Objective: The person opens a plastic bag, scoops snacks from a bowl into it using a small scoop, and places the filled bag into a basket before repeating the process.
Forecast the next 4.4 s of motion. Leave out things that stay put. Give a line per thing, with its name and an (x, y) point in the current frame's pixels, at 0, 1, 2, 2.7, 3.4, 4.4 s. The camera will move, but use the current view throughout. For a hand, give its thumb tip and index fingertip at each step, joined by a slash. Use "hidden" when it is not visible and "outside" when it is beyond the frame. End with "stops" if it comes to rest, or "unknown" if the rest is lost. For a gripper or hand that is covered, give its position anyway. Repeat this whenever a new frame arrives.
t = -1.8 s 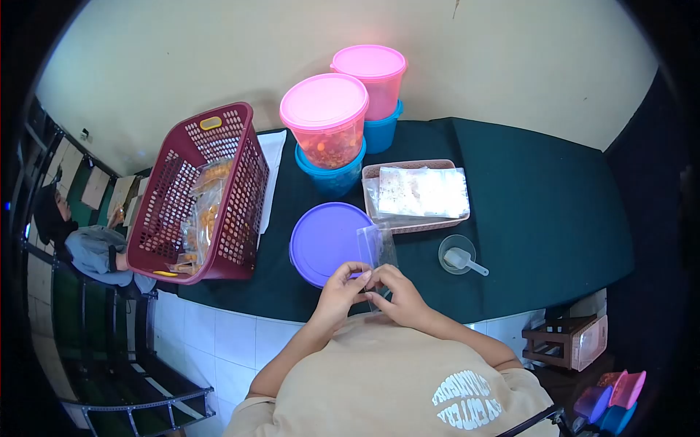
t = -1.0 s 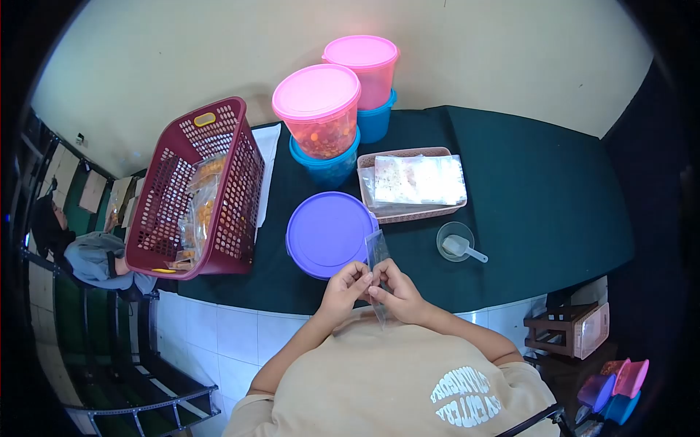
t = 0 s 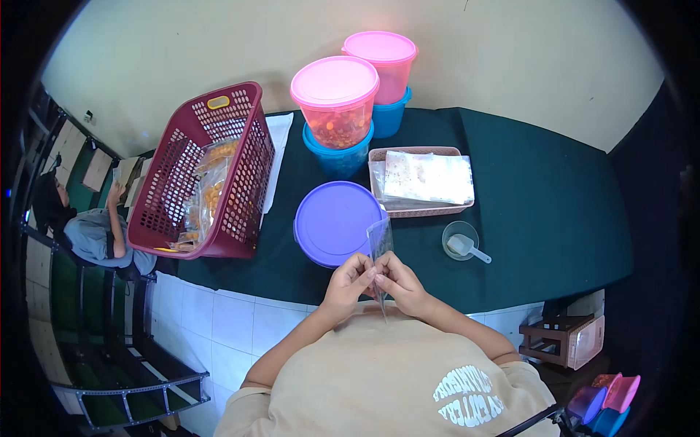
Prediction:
clear plastic zip bag: (381, 257) (379, 243) (310, 242) (267, 237) (247, 242) (269, 253)
round purple lid: (339, 223) (339, 223) (339, 223) (339, 223) (338, 222) (322, 82)
left hand: (372, 266)/(373, 272) (340, 261)/(340, 254) (335, 306)/(312, 246) (285, 291)/(270, 228) (265, 274)/(237, 221) (297, 273)/(254, 229)
right hand: (375, 277)/(376, 274) (411, 249)/(410, 238) (335, 243)/(323, 223) (286, 243)/(281, 227) (319, 270)/(322, 257) (324, 110)/(326, 100)

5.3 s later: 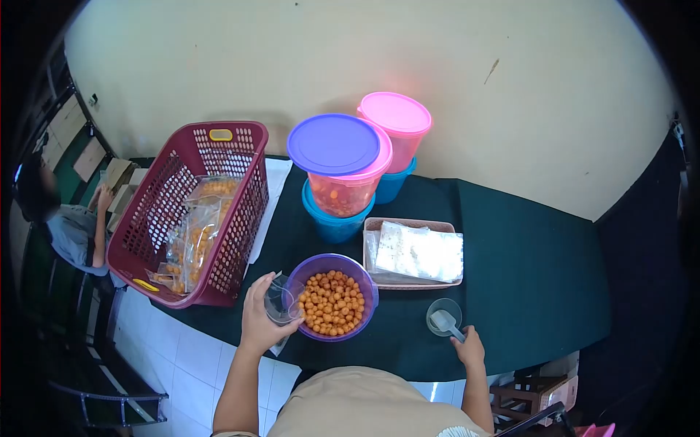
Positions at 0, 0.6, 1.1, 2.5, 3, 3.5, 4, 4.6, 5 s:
clear plastic zip bag: (283, 304) (263, 311) (243, 299) (255, 292) (272, 312) (271, 340) (280, 335) (278, 317) (267, 305)
small translucent white scoop: (447, 324) (444, 308) (347, 289) (333, 292) (328, 284) (322, 309) (339, 298) (308, 308) (293, 301)
left hand: (300, 321)/(271, 277) (281, 329)/(249, 287) (260, 318)/(233, 273) (265, 316)/(249, 266) (289, 331)/(268, 284) (290, 357)/(254, 319) (299, 354)/(263, 312) (298, 342)/(275, 291) (280, 335)/(270, 281)
right hand: (452, 340)/(465, 332) (463, 316)/(464, 316) (355, 302)/(353, 291) (355, 302)/(352, 299) (334, 290)/(335, 286) (340, 307)/(337, 303) (364, 295)/(361, 294) (334, 306)/(336, 301) (318, 310)/(321, 302)

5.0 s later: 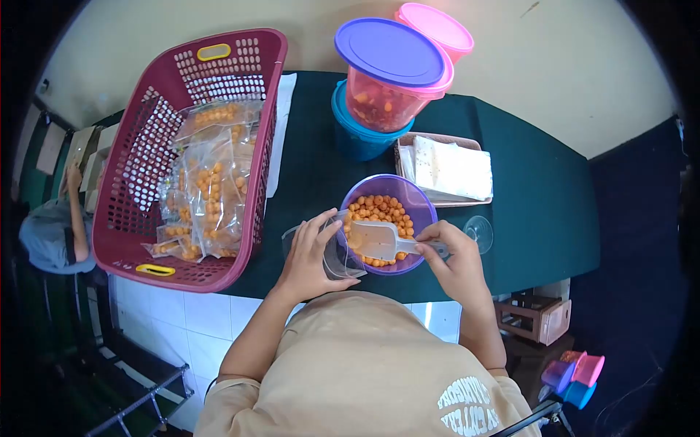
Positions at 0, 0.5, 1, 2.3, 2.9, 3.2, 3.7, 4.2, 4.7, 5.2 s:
clear plastic zip bag: (337, 251) (326, 245) (317, 240) (324, 253) (320, 247) (312, 242) hidden hidden hidden (347, 258)
small translucent white scoop: (384, 241) (410, 234) (377, 230) (369, 246) (399, 204) (391, 204) (379, 223) (372, 223) (391, 216) (396, 232)
left hand: (353, 282)/(342, 221) (339, 276)/(334, 217) (330, 271)/(318, 211) (340, 283)/(336, 222) (335, 279)/(325, 219) (326, 273)/(313, 214) unknown
right hand: (420, 247)/(423, 238) (433, 238)/(432, 233) (384, 232)/(391, 230) (389, 249)/(393, 243) (422, 213)/(416, 204) (405, 212)/(403, 205) (397, 229)/(394, 222) (388, 227)/(389, 223) (407, 216)/(416, 222) (419, 219)/(430, 222)

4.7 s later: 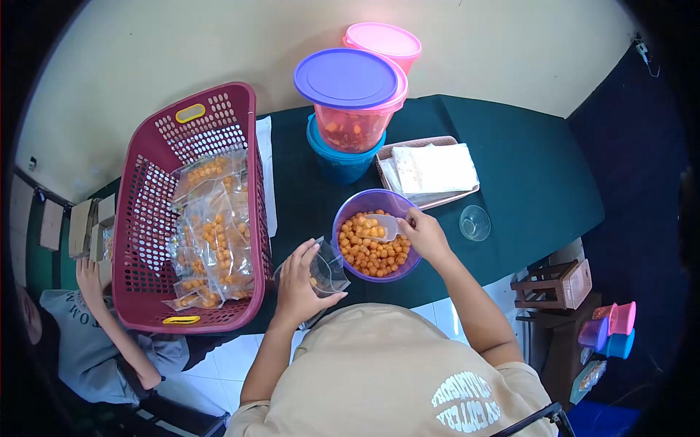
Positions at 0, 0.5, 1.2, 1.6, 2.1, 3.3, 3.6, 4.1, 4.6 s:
clear plastic zip bag: hidden (350, 273) (421, 272) (448, 273) (468, 272) (322, 285) (324, 281) (322, 277) (323, 272)
small translucent white scoop: (384, 227) (397, 242) (470, 261) (523, 242) (517, 258) (375, 245) (371, 250) (368, 256) (387, 237)
right hand: (399, 223)/(409, 226) (406, 222)/(419, 222) (446, 229)/(450, 219) (493, 192)/(501, 181) (484, 217)/(490, 209) (393, 239)/(397, 233) (398, 249)/(403, 245) (404, 254)/(410, 252) (431, 237)/(440, 235)

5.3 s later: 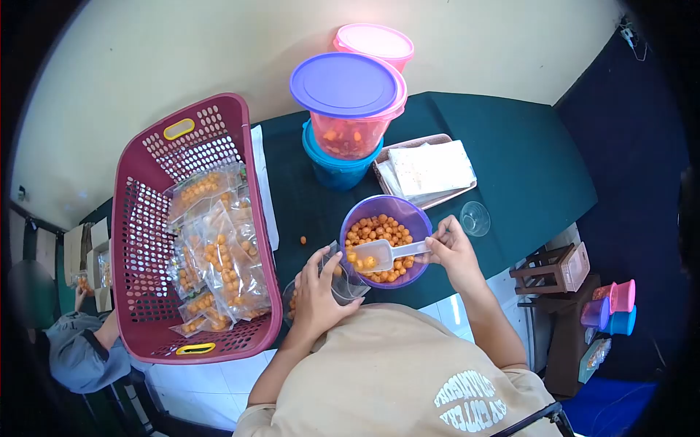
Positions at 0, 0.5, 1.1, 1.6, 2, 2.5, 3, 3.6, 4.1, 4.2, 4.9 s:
clear plastic zip bag: (340, 280) (340, 287) (315, 303) (314, 314) (316, 319) (314, 326) (325, 313) (393, 275) (456, 192) (448, 194) (464, 230)
small translucent white scoop: (383, 255) (381, 260) (481, 217) (478, 227) stops
orange snack ball: (303, 240) (303, 240) (303, 240) (303, 240) (298, 236) (307, 261) (323, 304) hidden hidden hidden hidden
left hand: (356, 302)/(338, 254) (356, 306)/(337, 261) (336, 320)/(307, 289) (334, 337)/(303, 306) (337, 342)/(307, 315) (332, 346)/(300, 318) (351, 331)/(313, 303) (379, 338)/(300, 236) (466, 242)/(437, 215) (462, 245)/(434, 222) (463, 250)/(448, 237)
right hand: (427, 239)/(437, 236) (429, 245)/(437, 242) (499, 224)/(502, 227) (469, 218)/(480, 209) (296, 224)/(297, 225) (294, 230)/(295, 232) (331, 308)/(331, 294) (443, 258)/(427, 226) (486, 231)/(472, 218) (488, 240)/(472, 223) (476, 238)/(472, 235)

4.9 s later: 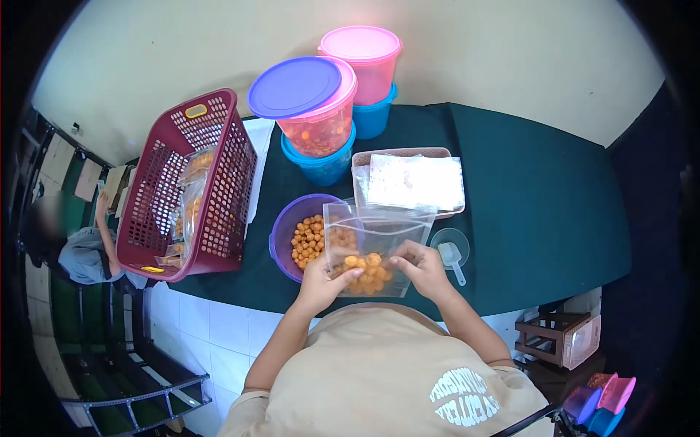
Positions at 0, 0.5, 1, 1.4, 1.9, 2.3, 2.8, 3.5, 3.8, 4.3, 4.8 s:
clear plastic zip bag: (374, 249) (373, 261) (368, 269) (370, 274) (372, 276) (370, 279) (377, 282) (385, 274) (388, 271) (378, 283) (368, 289)
left hand: (358, 269)/(353, 251) (335, 261)/(341, 254) (333, 264)/(336, 261) (338, 266)/(337, 265) (354, 274)/(350, 272) (359, 277)/(351, 274) (367, 285)/(356, 284) (370, 277)/(359, 283) (354, 273)/(346, 278) (370, 281)/(370, 274) (342, 278)/(341, 270)
right hand: (388, 263)/(388, 259) (403, 253)/(396, 247) (405, 257)/(402, 253) (399, 266)/(397, 263) (390, 276)/(391, 271) (379, 285)/(377, 276) (378, 282)/(392, 269) (401, 253)/(425, 238) (425, 241)/(447, 233) (390, 283)/(390, 280) (411, 253)/(406, 258)

